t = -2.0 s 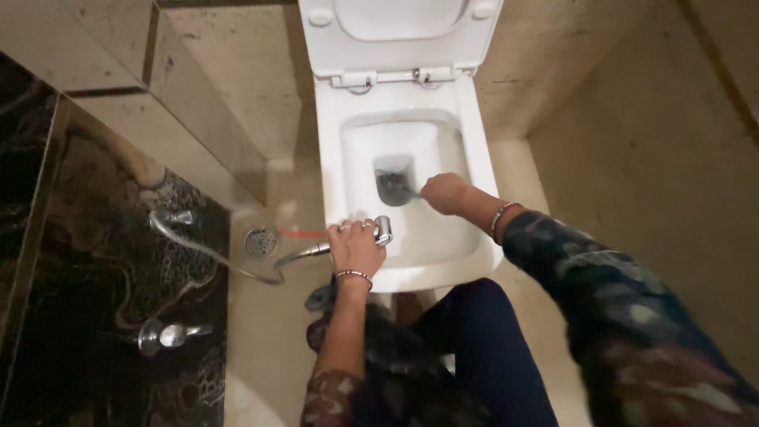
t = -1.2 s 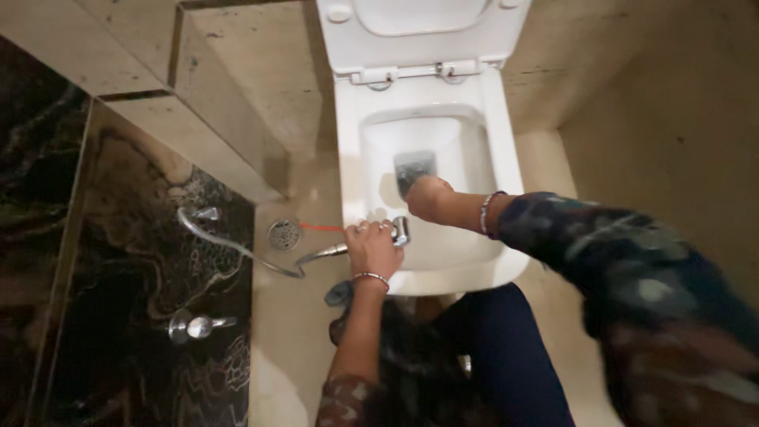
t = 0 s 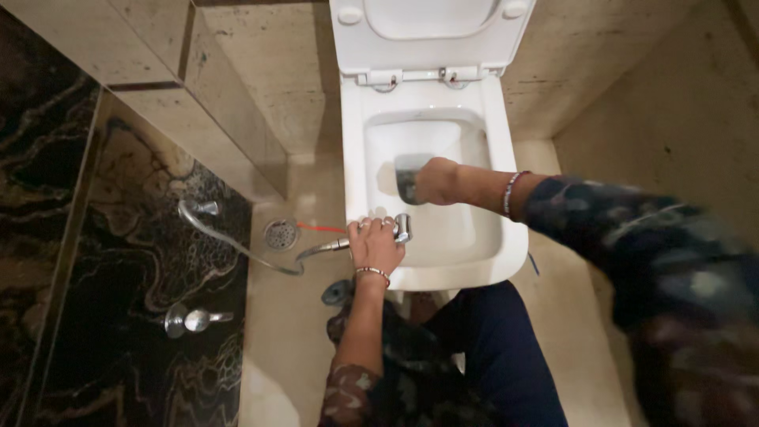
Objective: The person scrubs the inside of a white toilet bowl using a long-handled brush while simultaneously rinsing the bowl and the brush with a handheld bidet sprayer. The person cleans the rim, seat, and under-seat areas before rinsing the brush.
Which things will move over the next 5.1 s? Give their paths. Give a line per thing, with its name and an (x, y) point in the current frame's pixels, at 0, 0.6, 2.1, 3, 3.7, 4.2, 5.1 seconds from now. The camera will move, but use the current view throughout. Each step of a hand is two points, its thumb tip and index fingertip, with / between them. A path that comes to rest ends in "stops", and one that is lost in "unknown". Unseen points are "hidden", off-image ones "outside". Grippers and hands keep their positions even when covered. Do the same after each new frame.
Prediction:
grey long-handled toilet brush: (410, 186) (447, 199) (475, 192) (436, 206) (425, 189) (455, 206) (429, 208)
right hand: (435, 192)/(438, 195) (459, 210)/(458, 209) (497, 205)/(489, 203) (435, 213)/(429, 211) (448, 190)/(450, 191) (486, 207)/(491, 210) (472, 271)/(456, 233)

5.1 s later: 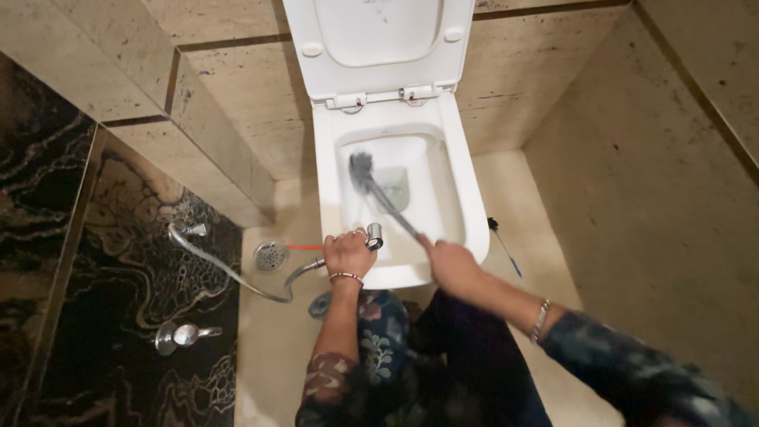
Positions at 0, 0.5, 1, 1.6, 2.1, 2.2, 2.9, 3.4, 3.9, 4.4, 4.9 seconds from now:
grey long-handled toilet brush: (394, 212) (386, 205) (391, 209) (383, 210) (390, 206) (389, 207) (392, 208) (445, 170) (452, 155) (449, 184) (452, 175)
left hand: (369, 240)/(362, 241) (373, 243)/(364, 239) (368, 244)/(362, 243) (369, 249)/(363, 245) (368, 240)/(361, 239) (366, 239)/(360, 241) (372, 247)/(364, 246) (376, 252)/(370, 247) stops
right hand: (438, 265)/(421, 232) (393, 240)/(402, 221) (400, 233)/(401, 229) (391, 233)/(395, 221) (396, 229)/(399, 224) (396, 231)/(396, 225) (398, 233)/(401, 225) (474, 183)/(470, 179) (473, 166)/(475, 168) (470, 178)/(473, 171) (473, 176)/(476, 172)

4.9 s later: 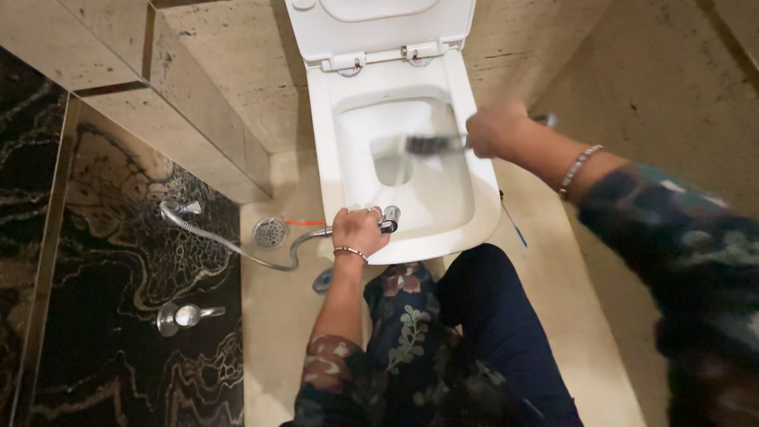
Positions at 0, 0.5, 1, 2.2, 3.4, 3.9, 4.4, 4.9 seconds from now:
grey long-handled toilet brush: (460, 142) (478, 159) (443, 225) (428, 158) (429, 181) (427, 181) (424, 181) (399, 171)
chrome bidet sprayer with hose: (375, 223) (369, 219) (349, 209) (332, 205) (391, 155) (337, 170) (323, 169) (322, 170)
left hand: (381, 229)/(378, 222) (380, 222)/(369, 221) (360, 209)/(351, 218) (346, 201)/(335, 214) (411, 146)/(388, 172) (359, 155)/(344, 173) (341, 152)/(330, 181) (341, 154)/(328, 184)
right hand: (483, 143)/(486, 139) (502, 175)/(495, 171) (486, 223)/(478, 217) (428, 167)/(424, 171) (431, 200)/(434, 197) (427, 202)/(431, 197) (423, 207)/(428, 198) (404, 189)/(405, 191)

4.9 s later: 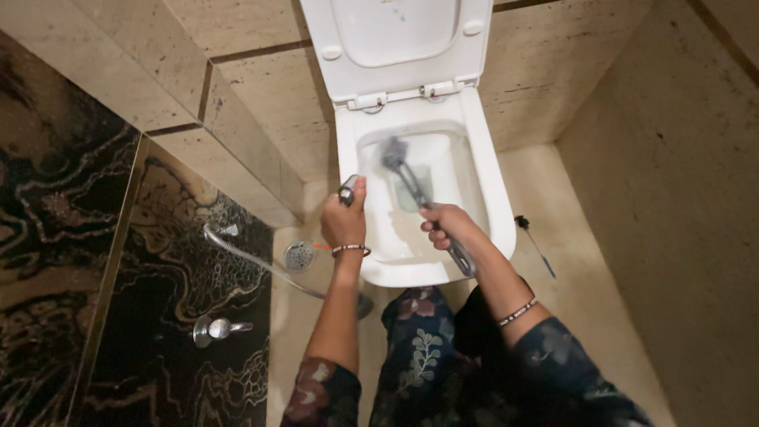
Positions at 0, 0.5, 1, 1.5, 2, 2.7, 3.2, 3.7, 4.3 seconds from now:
grey long-handled toilet brush: (419, 197) (401, 195) (426, 189) (412, 205) (485, 158) (467, 115) (424, 85) (398, 59) (384, 57)
chrome bidet sprayer with hose: (347, 195) (386, 191) (377, 186) (371, 184) (372, 180) (338, 160) (323, 138) (344, 123) (339, 130)
left hand: (365, 181)/(352, 207) (409, 177)/(392, 200) (396, 174)/(380, 189) (387, 175)/(370, 184) (390, 171)/(375, 183) (350, 144)/(346, 163) (332, 121)/(336, 148) (355, 115)/(354, 137) (328, 109)/(352, 134)
right hand: (424, 213)/(424, 215) (405, 213)/(412, 219) (422, 206)/(422, 205) (421, 226)/(425, 221) (510, 197)/(511, 169) (504, 149)/(495, 118) (484, 105)/(449, 78) (450, 81)/(420, 50) (429, 83)/(412, 50)

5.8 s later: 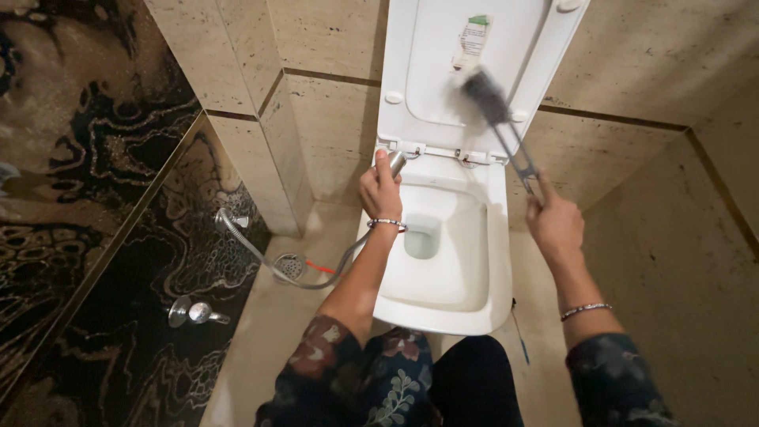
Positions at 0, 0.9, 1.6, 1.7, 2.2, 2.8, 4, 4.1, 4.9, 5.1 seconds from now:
grey long-handled toilet brush: (515, 148) (536, 105) (535, 118) (506, 141) (520, 124) (521, 208) (491, 233) (476, 244) (423, 253) (420, 255)
chrome bidet sprayer with hose: (390, 168) (393, 171) (393, 173) (392, 173) (389, 175) (379, 192) (384, 251) (382, 256) (382, 278) (381, 279)
left hand: (380, 152)/(399, 167) (384, 155)/(401, 186) (384, 159)/(398, 177) (385, 158)/(398, 179) (382, 161)/(394, 181) (378, 173)/(377, 196) (398, 237)/(386, 256) (398, 246)/(383, 263) (412, 282)/(389, 276) (409, 283)/(388, 277)
right hand: (528, 200)/(538, 172) (547, 161)/(561, 130) (545, 172)/(559, 141) (536, 184)/(534, 154) (535, 171)/(546, 140) (533, 252)/(546, 228) (503, 271)/(511, 247) (495, 282)/(500, 257) (424, 279)/(433, 267) (422, 279)/(431, 266)

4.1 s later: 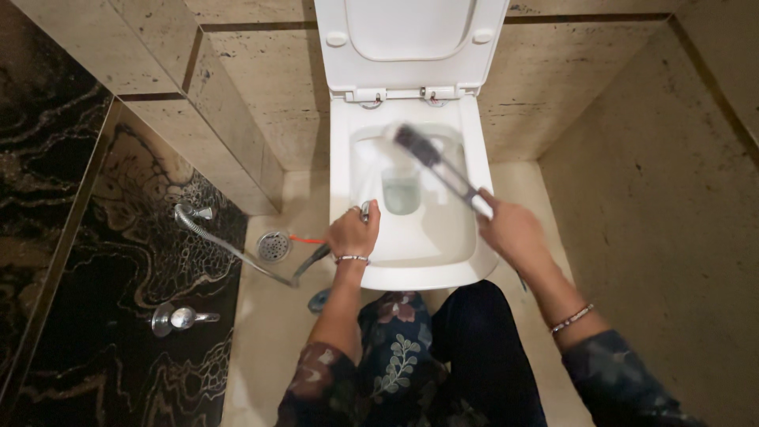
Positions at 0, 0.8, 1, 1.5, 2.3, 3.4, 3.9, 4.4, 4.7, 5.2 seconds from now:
grey long-handled toilet brush: (454, 181) (404, 203) (401, 206) (411, 195) (398, 209) stops
chrome bidet sprayer with hose: (361, 216) (366, 238) stops
left hand: (375, 202)/(364, 222) (397, 235)/(373, 234) (394, 237)/(373, 235) (401, 240)/(373, 239) (400, 238)/(374, 242) stops
right hand: (480, 217)/(481, 190) (409, 230)/(417, 214) (407, 229)/(415, 214) (434, 226)/(432, 203) (406, 237)/(415, 223) (404, 237)/(411, 230) (403, 235)/(407, 234) stops

